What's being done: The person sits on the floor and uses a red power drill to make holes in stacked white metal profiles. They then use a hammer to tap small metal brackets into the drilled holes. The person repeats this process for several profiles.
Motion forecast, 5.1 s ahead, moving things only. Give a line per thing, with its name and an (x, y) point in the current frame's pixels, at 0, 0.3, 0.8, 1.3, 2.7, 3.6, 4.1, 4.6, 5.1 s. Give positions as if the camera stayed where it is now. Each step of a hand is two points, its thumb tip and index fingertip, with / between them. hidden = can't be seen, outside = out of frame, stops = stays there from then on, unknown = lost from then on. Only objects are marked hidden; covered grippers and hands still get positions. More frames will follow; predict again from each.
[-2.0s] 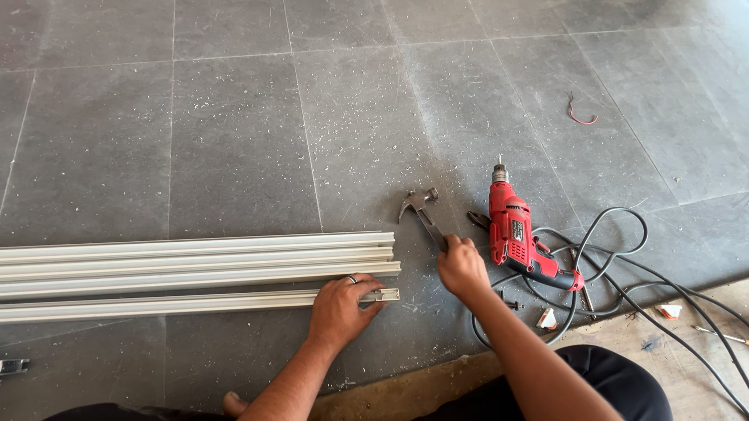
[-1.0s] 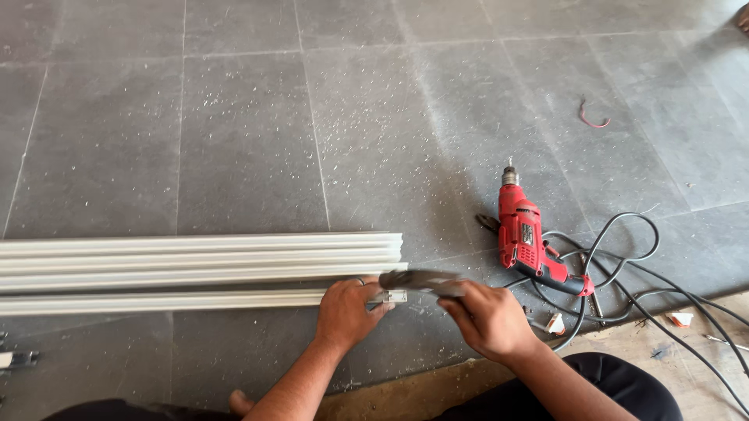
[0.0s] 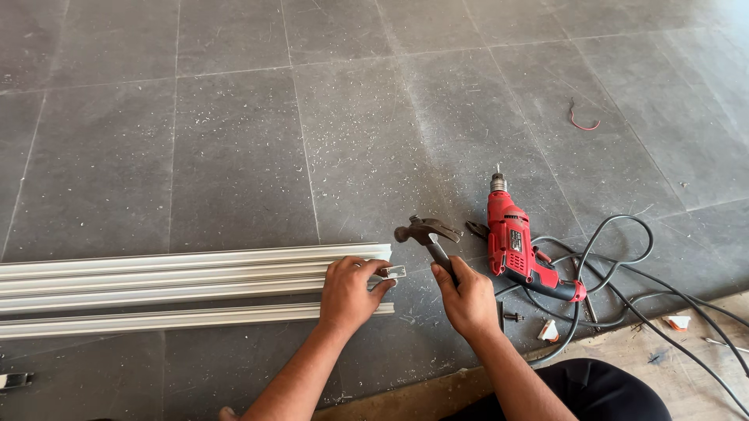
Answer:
claw hammer: (441, 256) (445, 250) (442, 254) (438, 255) (434, 254) (437, 254) (435, 254) (433, 253) (427, 260)
small metal bracket: (390, 272) (385, 279) (384, 277) (384, 277) (378, 251) (374, 263) stops
left hand: (393, 284)/(386, 265) (390, 290)/(384, 271) (390, 290)/(383, 271) (389, 289)/(382, 271) (383, 265)/(375, 247) (377, 274)/(372, 260) stops

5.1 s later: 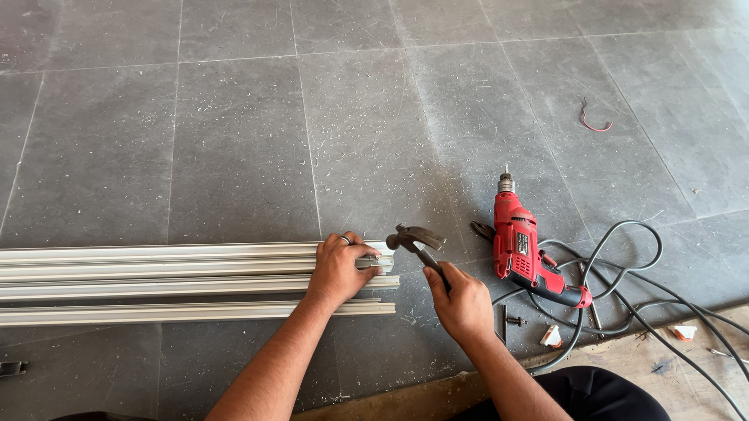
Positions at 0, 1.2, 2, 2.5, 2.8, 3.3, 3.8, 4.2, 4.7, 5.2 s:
claw hammer: (431, 262) (448, 271) stops
small metal bracket: (374, 262) (379, 264) (379, 262) (379, 261) (380, 262) (374, 262) (368, 237) (376, 246) (376, 243) (371, 241)
left hand: (380, 273)/(375, 258) (382, 273)/(378, 255) (385, 274)/(380, 255) (386, 272)/(381, 254) (385, 273)/(381, 254) (382, 272)/(378, 254) (373, 249)/(366, 230) (383, 254)/(377, 238) stops
right hand: (427, 269)/(436, 274) (473, 240)/(479, 224) (636, 185)/(654, 141) (661, 188)/(697, 128) (646, 201)/(692, 137) (597, 244)/(644, 174) (442, 265)/(447, 239) stops

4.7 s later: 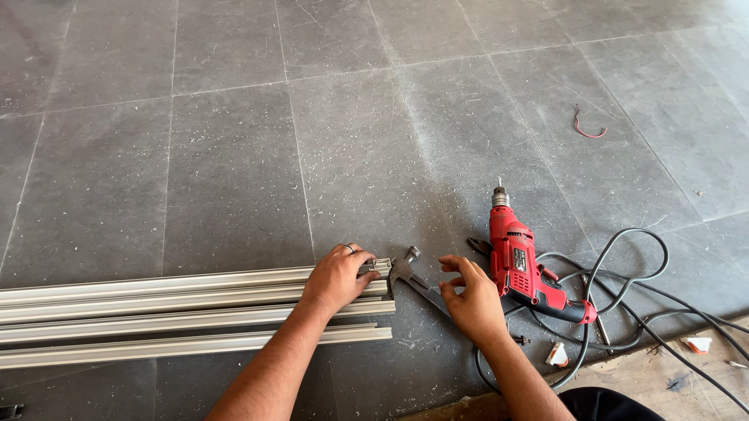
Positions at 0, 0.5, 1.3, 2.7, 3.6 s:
claw hammer: (431, 295) (431, 295) (431, 295) (416, 292) (410, 271)
right hand: (443, 285)/(444, 258) (444, 284)/(444, 257) (438, 290)/(442, 267) (435, 298)/(443, 282) (440, 283)/(443, 274)

